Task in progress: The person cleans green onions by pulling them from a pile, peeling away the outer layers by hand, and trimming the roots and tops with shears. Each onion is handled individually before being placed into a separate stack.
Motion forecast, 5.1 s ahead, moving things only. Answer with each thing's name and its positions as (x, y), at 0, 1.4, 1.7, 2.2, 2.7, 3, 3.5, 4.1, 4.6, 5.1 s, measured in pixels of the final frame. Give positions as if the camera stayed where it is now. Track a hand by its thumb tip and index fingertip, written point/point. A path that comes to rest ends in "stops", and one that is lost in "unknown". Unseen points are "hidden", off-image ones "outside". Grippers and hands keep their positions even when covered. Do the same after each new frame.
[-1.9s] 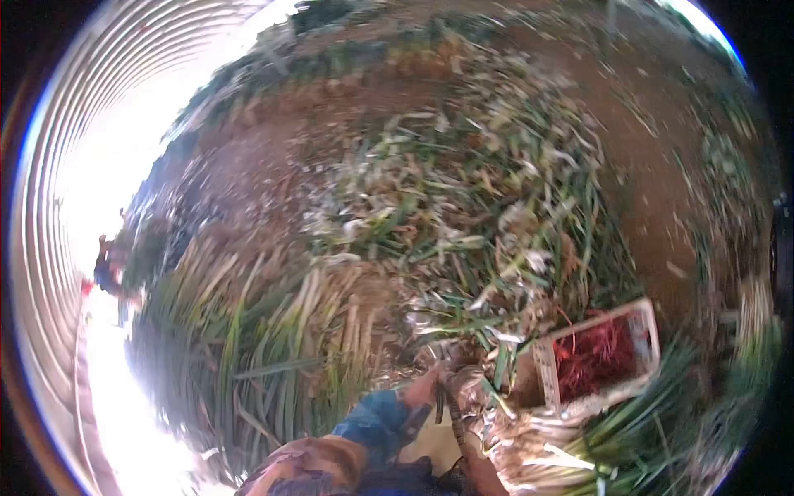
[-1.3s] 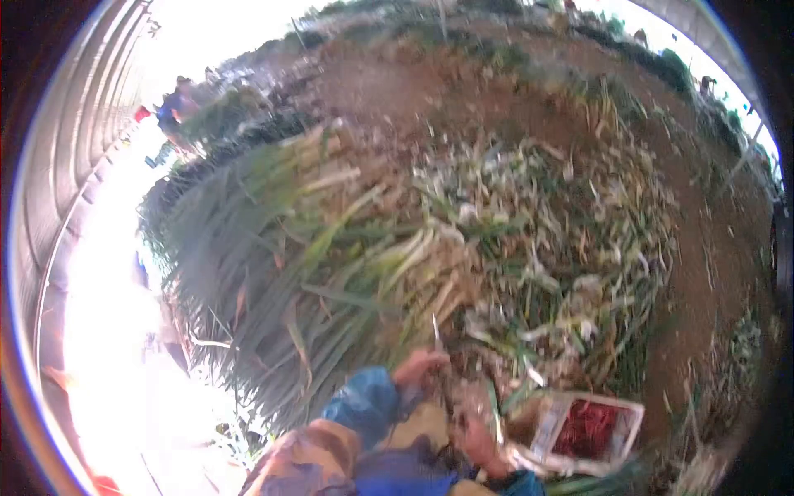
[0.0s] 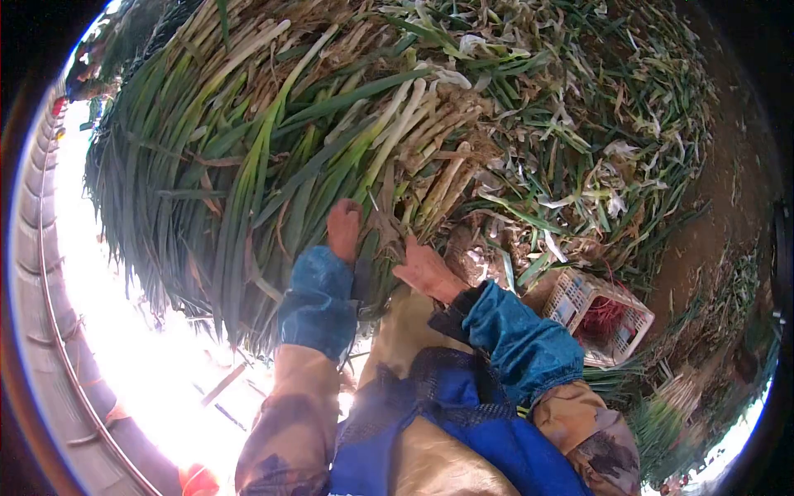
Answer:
metal trimming tool: (388, 233) (411, 215) (399, 188) (365, 199) (410, 177) (403, 182) (382, 228) (369, 235) (367, 200) (377, 238)
green onion with curved stem: (378, 134) (370, 211) (356, 218) (364, 230) (405, 192) stops
slender green onion: hidden (371, 140) (371, 140) (371, 140) (387, 115) (401, 146) (366, 206) (356, 227) (370, 181) (370, 181)
thick green onion: hidden hidden hidden hidden hidden (367, 152) (367, 152) (367, 152) (359, 149) (364, 175)
left hand: (354, 214)/(359, 206) (360, 254)/(359, 250) (346, 261)/(346, 256) (357, 272)/(352, 266) (377, 138)/(376, 132) (386, 175)/(378, 165) (370, 240)/(366, 235) (364, 268)/(361, 258) (347, 173)/(347, 164) (350, 213)/(337, 201)
right hand: (400, 259)/(413, 239) (415, 252)/(433, 238) (399, 218)/(412, 212) (367, 231)/(386, 218) (411, 208)/(429, 191) (406, 222)/(426, 200) (389, 265)/(406, 247) (385, 266)/(398, 249) (375, 239)/(393, 218) (386, 278)/(402, 253)

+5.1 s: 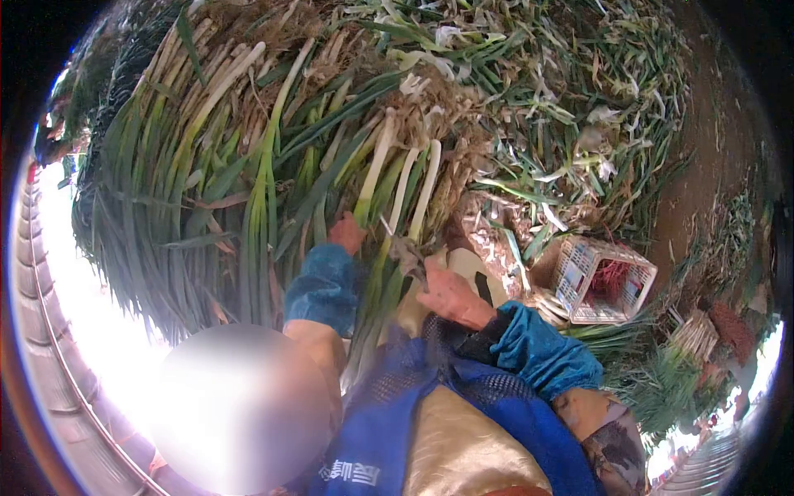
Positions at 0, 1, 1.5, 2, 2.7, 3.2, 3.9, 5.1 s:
metal trimming tool: (406, 255) (406, 223) (420, 226) (393, 239) (373, 238) (357, 198) (373, 269) (407, 230)
thick green onion: (368, 188) (370, 241) (309, 238) (309, 238) (309, 238) (309, 238) (309, 238) hidden
long thin green onion: (270, 128) (270, 128) (270, 128) (315, 167) (350, 222) (345, 240) hidden hidden
long green onion: hidden hidden hidden hidden hidden hidden (302, 204) (372, 195)
left hand: (365, 229)/(349, 219) (377, 285)/(368, 273) (333, 219)/(325, 214) (328, 238)/(304, 218) (364, 290)/(344, 277) (364, 305)/(345, 295) (335, 285)/(317, 273) (356, 271)/(351, 264)
right hand: (422, 291)/(431, 265) (421, 246)/(429, 233) (429, 261)/(441, 242) (407, 284)/(418, 245) (393, 267)/(401, 242) (373, 224)/(379, 202) (401, 292)/(400, 261) (420, 265)/(430, 235)

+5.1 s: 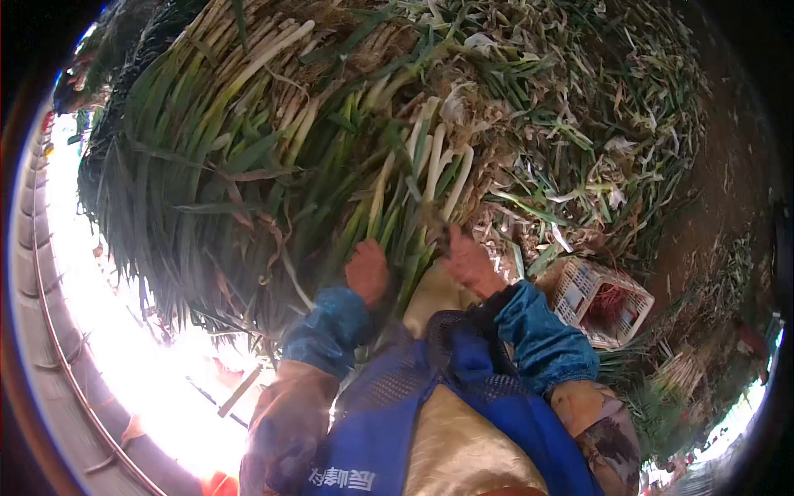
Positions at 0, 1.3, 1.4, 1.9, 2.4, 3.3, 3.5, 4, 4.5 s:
metal trimming tool: (433, 224) (447, 231) (439, 239) (424, 263) (427, 216) (416, 237) (402, 264) (395, 235) (414, 253)
straight green onion: hidden (387, 159) (389, 162) (383, 196) (387, 221) (372, 231) stops
green onion: hidden hidden hidden hidden (361, 189) (361, 189) (372, 202) (359, 212) (374, 221)
left hand: (375, 260)/(371, 252) (396, 190)/(389, 186) (399, 199)/(390, 194) (398, 249)/(389, 229) (392, 260)/(384, 240) (363, 224)/(354, 219) (374, 228)/(362, 219) (367, 235)/(358, 225) (371, 251)/(366, 247)
right hand: (442, 260)/(455, 233) (449, 266)/(464, 245) (445, 279)/(460, 254) (441, 298)/(448, 260) (439, 245)/(454, 224) (427, 274)/(440, 247) (419, 296)/(429, 266) (414, 269)/(423, 239) (425, 293)/(438, 262)

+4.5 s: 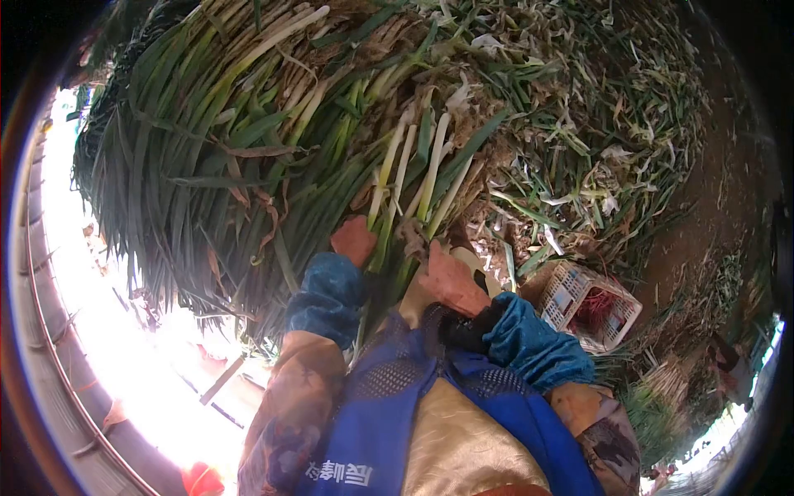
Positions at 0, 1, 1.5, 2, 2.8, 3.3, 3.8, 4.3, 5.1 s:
metal trimming tool: (413, 238) (415, 229) (416, 199) (410, 224) (419, 212) (444, 199) (421, 217) (436, 221) (455, 189)
green onion: (377, 201) (384, 211) (372, 211) (382, 220) (391, 241) (403, 224) (403, 224) hidden hidden
large leafy green onion: hidden hidden hidden hidden hidden hidden (385, 183) (407, 180) (392, 195)
left hand: (369, 236)/(363, 232) (373, 253)/(367, 251) (377, 254)/(369, 247) (376, 260)/(373, 255) (382, 290)/(378, 283) (356, 189)/(345, 175) (381, 221)/(376, 212) (409, 196)/(398, 182) (372, 226)/(386, 215)
right hand: (422, 279)/(436, 249) (431, 261)/(445, 235) (429, 236)/(438, 212) (425, 267)/(437, 236) (438, 250)/(452, 221) (447, 228)/(462, 204) (438, 251)/(450, 224) (443, 259)/(459, 234) (456, 230)/(473, 202)

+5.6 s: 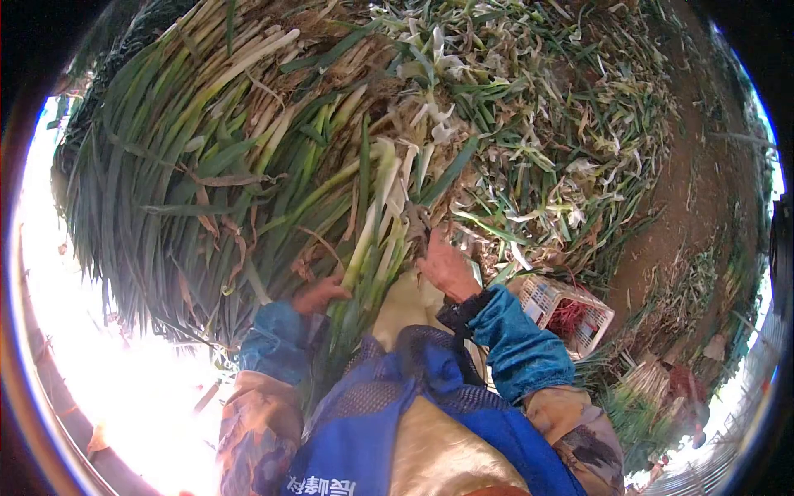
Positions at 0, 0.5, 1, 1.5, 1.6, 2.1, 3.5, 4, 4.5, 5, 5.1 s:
metal trimming tool: (417, 223) (397, 232) (408, 239) (406, 234) (421, 217) (387, 237) (363, 266) (383, 270) (362, 243) (377, 253) (382, 254)
large leafy green onion: (359, 258) (362, 191) (372, 241) (373, 242) (378, 244) (364, 251) hidden hidden hidden hidden hidden
thick green onion: hidden hidden hidden hidden hidden hidden (331, 203) (334, 243) (329, 274) (331, 228) (343, 224)
left hand: (347, 295)/(359, 280) (351, 243)/(359, 214) (362, 278)/(358, 249) (367, 281)/(362, 249) (372, 279)/(364, 248) (237, 237)/(225, 222) (333, 234)/(324, 225) (339, 279)/(329, 272) (338, 310)/(327, 305) (341, 267)/(329, 257) (348, 258)/(335, 244)
right hand: (420, 263)/(434, 246) (406, 273)/(417, 245) (417, 274)/(431, 259) (420, 264)/(433, 241) (426, 250)/(441, 230) (394, 275)/(409, 247) (379, 307)/(390, 265) (396, 303)/(408, 276) (377, 275)/(388, 253) (391, 291)/(405, 264) (395, 292)/(410, 265)

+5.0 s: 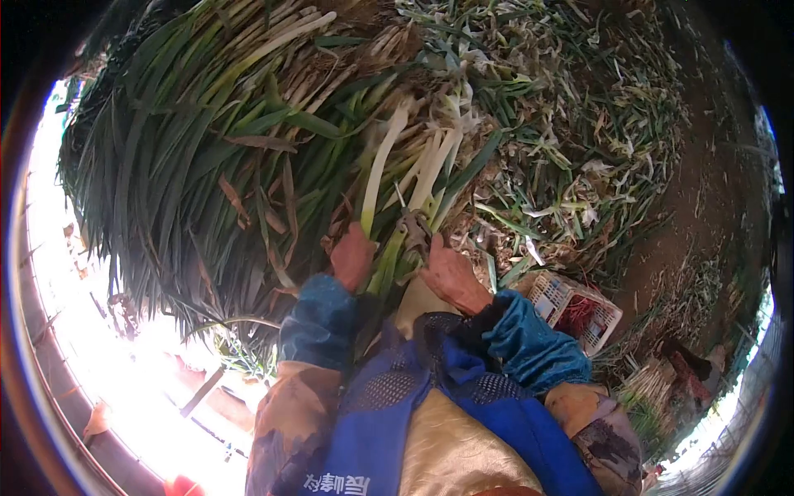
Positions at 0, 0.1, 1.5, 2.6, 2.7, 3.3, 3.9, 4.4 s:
metal trimming tool: (413, 231) (418, 232) (342, 225) (398, 260) (403, 232) (380, 244) (394, 257) (378, 268)
leafy green onion: hidden hidden hidden (360, 230) (353, 227) (371, 218) stops
green onion: hidden hidden hidden hidden hidden (344, 199) (348, 234) (340, 238)
left hand: (371, 246)/(359, 235) (378, 237)/(365, 222) (309, 256)/(308, 246) (342, 272)/(353, 267) (328, 253)/(328, 245) (334, 217)/(328, 209) (335, 264)/(332, 248) (330, 270)/(325, 261)
right hand: (425, 269)/(439, 242) (430, 270)/(445, 244) (368, 264)/(369, 229) (415, 288)/(425, 264) (414, 264)/(426, 246) (397, 277)/(409, 248) (411, 287)/(421, 268) (403, 298)/(413, 277)

